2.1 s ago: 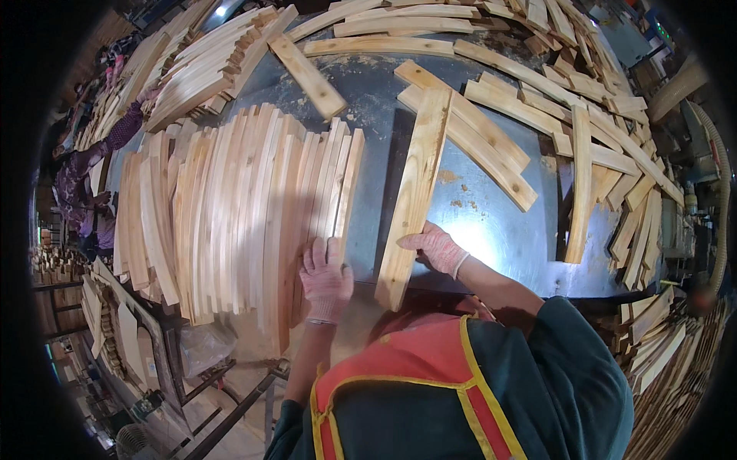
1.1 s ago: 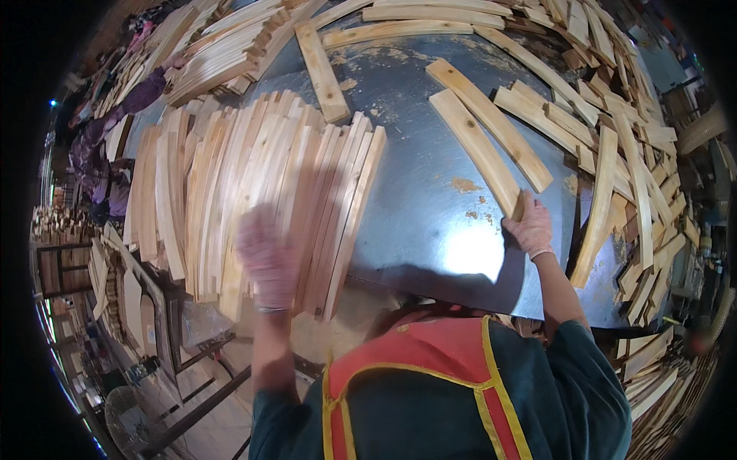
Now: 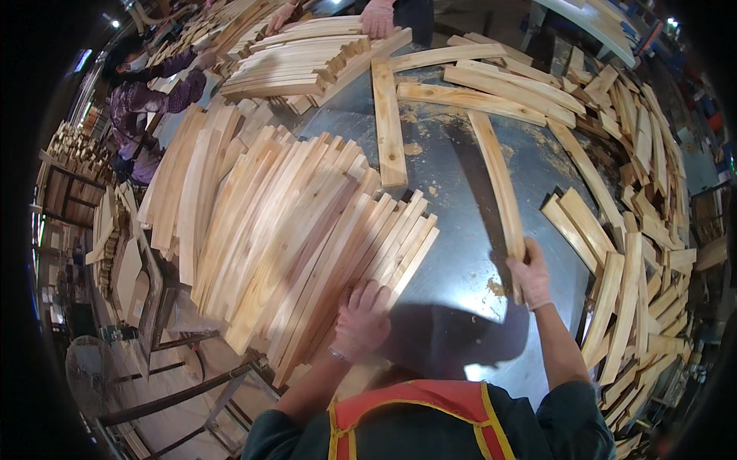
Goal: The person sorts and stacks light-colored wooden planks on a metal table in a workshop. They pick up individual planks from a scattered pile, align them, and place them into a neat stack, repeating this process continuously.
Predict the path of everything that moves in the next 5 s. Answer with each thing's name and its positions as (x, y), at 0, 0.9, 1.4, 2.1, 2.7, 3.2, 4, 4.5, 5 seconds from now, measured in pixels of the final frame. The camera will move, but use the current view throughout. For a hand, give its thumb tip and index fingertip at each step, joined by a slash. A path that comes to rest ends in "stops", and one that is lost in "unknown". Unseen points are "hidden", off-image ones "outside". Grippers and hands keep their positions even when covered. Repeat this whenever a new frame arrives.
light wooden plank: (502, 198) (396, 283) (401, 294) hidden hidden hidden hidden hidden hidden
light wooden plank: (388, 121) (453, 159) (405, 314) (387, 325) hidden hidden hidden hidden hidden
light wooden plank: (571, 233) (571, 233) (571, 233) (507, 220) (451, 307) (406, 311) (394, 310) hidden hidden
light wooden plank: hidden hidden (625, 364) (625, 364) (625, 364) (603, 382) (425, 335) stops
light wooden plank: hidden hidden (562, 401) (562, 401) (562, 401) (562, 401) (562, 401) (562, 388) (572, 325)
left hand: (383, 317)/(388, 290) (388, 316)/(394, 292) (409, 313)/(402, 275) (390, 318)/(395, 286) (406, 308)/(404, 276) (395, 318)/(406, 291) (400, 321)/(404, 292) (402, 324)/(410, 297) (397, 329)/(409, 301)
right hand: (509, 256)/(520, 236) (482, 215)/(492, 173) (376, 375)/(379, 350) (508, 284)/(537, 258) (412, 361)/(430, 337) (589, 355)/(605, 345) (396, 374)/(404, 349) (533, 388)/(552, 360) (548, 330)/(572, 305)

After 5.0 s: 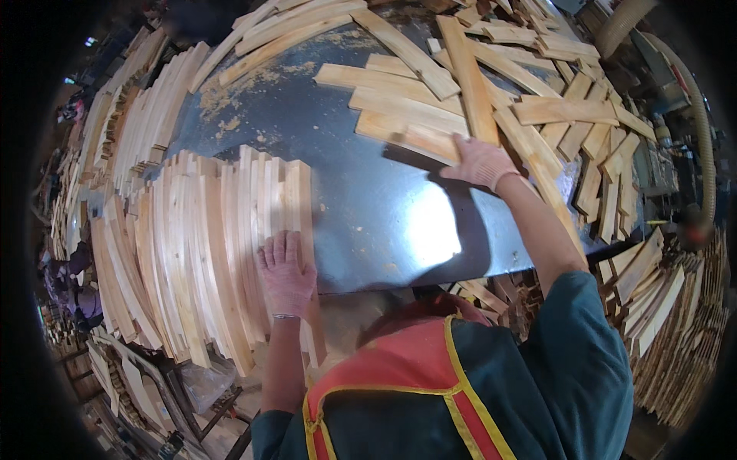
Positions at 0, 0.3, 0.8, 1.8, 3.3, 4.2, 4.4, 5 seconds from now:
light wooden plank: (455, 149) (371, 208) (311, 256) (305, 236) hidden hidden hidden hidden
long curved wooden plank: (541, 178) (541, 178) (495, 216) (313, 249) (312, 250) hidden hidden hidden
light wooden plank: (564, 112) (564, 112) (564, 112) (474, 90) (320, 231) stops
tan wooden plank: (469, 78) (469, 78) (469, 78) (469, 78) (469, 78) (451, 122) (412, 173) (448, 102)
left hand: (306, 264)/(293, 233) (312, 263)/(292, 228) (321, 263)/(301, 230) (332, 264)/(321, 234) (171, 295)/(161, 289) (334, 262)/(321, 234) (339, 260)/(319, 237) (338, 271)/(322, 239)
right hand: (442, 172)/(456, 138) (341, 156)/(357, 162) (482, 221)/(498, 187) (452, 126)/(474, 105) (424, 221)/(416, 208) (446, 111)/(440, 94) (419, 143)/(419, 133) (435, 139)/(447, 122)

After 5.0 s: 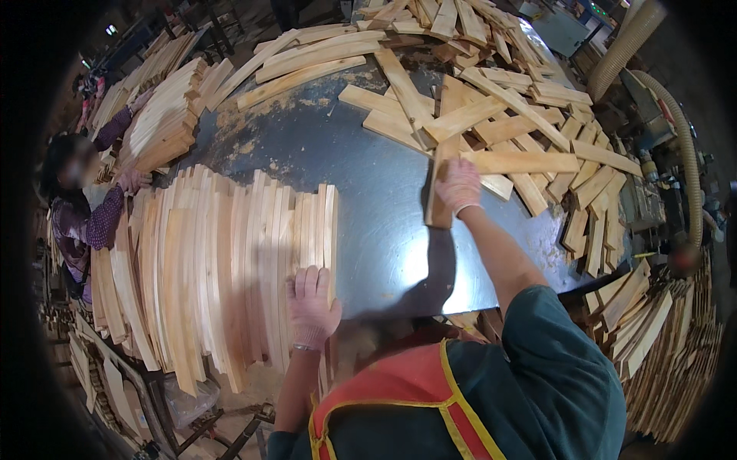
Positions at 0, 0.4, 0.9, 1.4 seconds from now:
tan wooden plank: (444, 149) (406, 142) stops
light wooden plank: (518, 162) (483, 185) (429, 237) (332, 264)
right hand: (431, 184)/(443, 168) (432, 186)/(430, 156) (413, 217)/(413, 179) (380, 194)/(385, 198)

